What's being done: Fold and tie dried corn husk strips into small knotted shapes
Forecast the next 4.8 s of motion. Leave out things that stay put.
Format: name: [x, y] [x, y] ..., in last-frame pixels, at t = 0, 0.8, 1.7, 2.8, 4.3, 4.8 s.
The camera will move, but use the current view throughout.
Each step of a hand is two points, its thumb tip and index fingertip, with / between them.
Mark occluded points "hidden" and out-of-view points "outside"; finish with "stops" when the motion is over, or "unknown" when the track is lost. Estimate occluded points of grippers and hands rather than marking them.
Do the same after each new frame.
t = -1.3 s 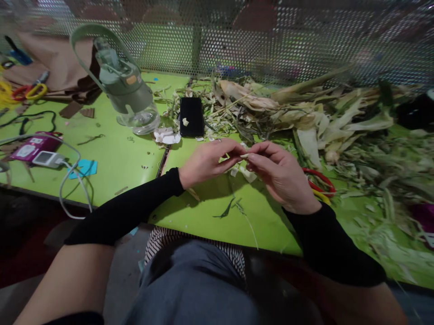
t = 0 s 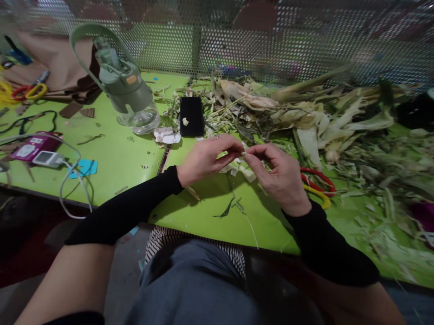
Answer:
left hand: [238, 152]/[242, 152] [247, 157]/[238, 159] [244, 158]/[237, 165] [244, 153]/[239, 162] [243, 147]/[238, 155] [245, 149]/[239, 157]

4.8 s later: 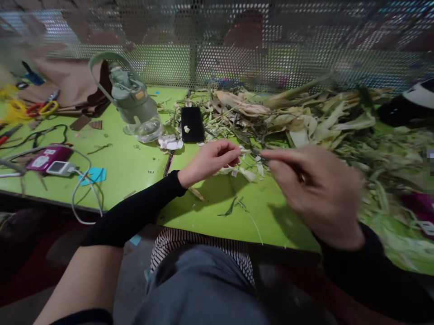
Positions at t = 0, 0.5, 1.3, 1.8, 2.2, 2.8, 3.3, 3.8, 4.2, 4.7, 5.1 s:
small folded corn husk strip: [242, 150] [243, 157] [239, 162] [239, 162] [239, 161] [235, 160] [241, 157] [243, 156] [241, 161] [258, 155] [248, 160]
knotted cross-shaped corn husk: [233, 171] [233, 171] hidden hidden hidden hidden [225, 168] [237, 168] [237, 168] [241, 165] [241, 165]
left hand: [243, 151]/[238, 159] [243, 156]/[236, 164] [243, 166]/[240, 168] [243, 164]/[237, 163] [244, 162]/[238, 164] [239, 160]/[235, 157] [218, 170]/[221, 173] [241, 162]/[239, 161] [248, 165]/[238, 165] stops

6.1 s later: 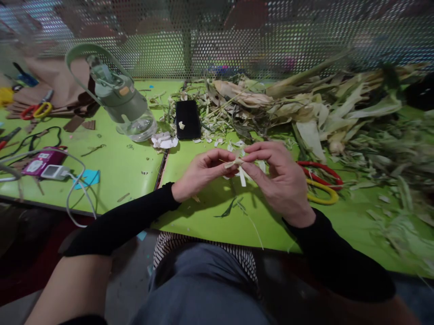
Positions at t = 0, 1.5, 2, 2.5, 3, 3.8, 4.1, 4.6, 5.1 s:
left hand: [240, 163]/[234, 161] [243, 167]/[238, 164] [238, 177]/[243, 170] [232, 170]/[233, 157] [240, 167]/[235, 155] [240, 168]/[234, 163] [244, 169]/[235, 166] [242, 166]/[234, 166] [241, 168]/[231, 168]
right hand: [242, 162]/[243, 162] [241, 165]/[241, 168] [238, 167]/[238, 174] [244, 162]/[246, 164] [240, 166]/[238, 167] [239, 165]/[237, 166] [239, 165]/[238, 166] [238, 163]/[235, 162] [235, 166]/[236, 168]

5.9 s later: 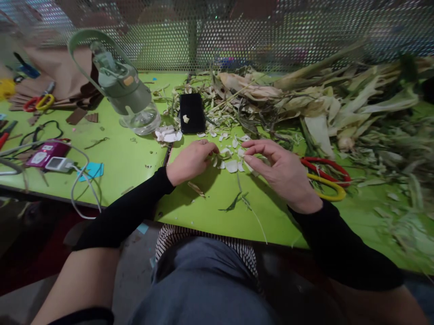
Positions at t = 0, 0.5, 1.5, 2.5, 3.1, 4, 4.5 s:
small folded corn husk strip: [242, 155] [234, 158] [249, 161] [246, 156] [245, 159] [246, 160] [247, 163]
knotted cross-shaped corn husk: [224, 162] [228, 165] [246, 144] [241, 157] [242, 164] [245, 166] [246, 167]
left hand: [207, 157]/[216, 154] [221, 160]/[223, 159] [235, 149]/[233, 144] [242, 155]/[240, 151] [243, 162]/[245, 159] [249, 165]/[244, 165] [248, 167]/[246, 163]
right hand: [243, 155]/[245, 158] [235, 161]/[237, 164] [245, 162]/[245, 163] [250, 156]/[251, 155] [247, 159]/[248, 161] [246, 159]/[250, 166] [245, 161]/[251, 170]

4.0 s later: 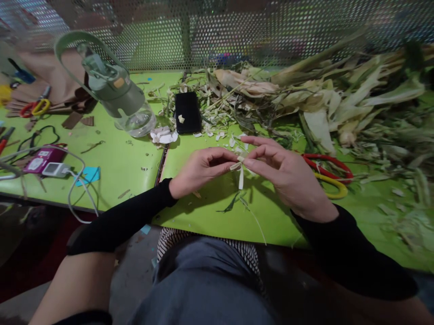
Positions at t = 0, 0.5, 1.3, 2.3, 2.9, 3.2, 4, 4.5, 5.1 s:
knotted cross-shaped corn husk: [241, 166] [241, 167] [241, 165] [236, 163] [239, 160] [222, 176] [222, 179] stops
left hand: [244, 165]/[240, 165] [243, 167]/[242, 163] [248, 165]/[240, 164] [248, 156]/[238, 165] [244, 158]/[237, 157] [242, 160]/[238, 152] [248, 164]/[235, 160] [248, 166]/[235, 166] [250, 167]/[234, 169]
right hand: [241, 159]/[246, 165] [240, 161]/[247, 170] [241, 160]/[248, 161] [241, 159]/[238, 156] [247, 154]/[248, 157] [242, 155]/[244, 163] [241, 159]/[240, 162] [242, 162]/[234, 161] [241, 164]/[235, 162]

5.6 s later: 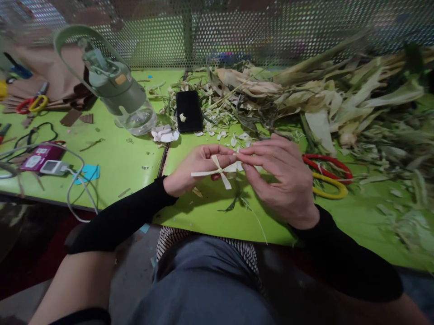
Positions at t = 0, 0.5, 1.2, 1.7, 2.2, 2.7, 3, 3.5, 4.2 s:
small folded corn husk strip: [236, 153] [239, 157] [236, 157] [238, 157] [238, 159] [241, 162] [240, 163] [242, 166] [243, 168]
knotted cross-shaped corn husk: [220, 171] [225, 178] [223, 174] [226, 174] [245, 161] [244, 167] [243, 167] [245, 169] [247, 173]
left hand: [250, 158]/[236, 160] [255, 162]/[236, 165] [244, 156]/[236, 160] [248, 156]/[235, 160] [243, 166]/[241, 158] [251, 165]/[245, 161] [250, 164]/[242, 161] [254, 167]/[241, 164] [256, 175]/[244, 168]
right hand: [242, 163]/[233, 159] [241, 159]/[237, 161] [238, 159]/[236, 158] [238, 158]/[238, 158] [256, 156]/[257, 157] [247, 161]/[248, 164] [248, 161]/[249, 164] [247, 162]/[248, 166] [245, 166]/[250, 166]

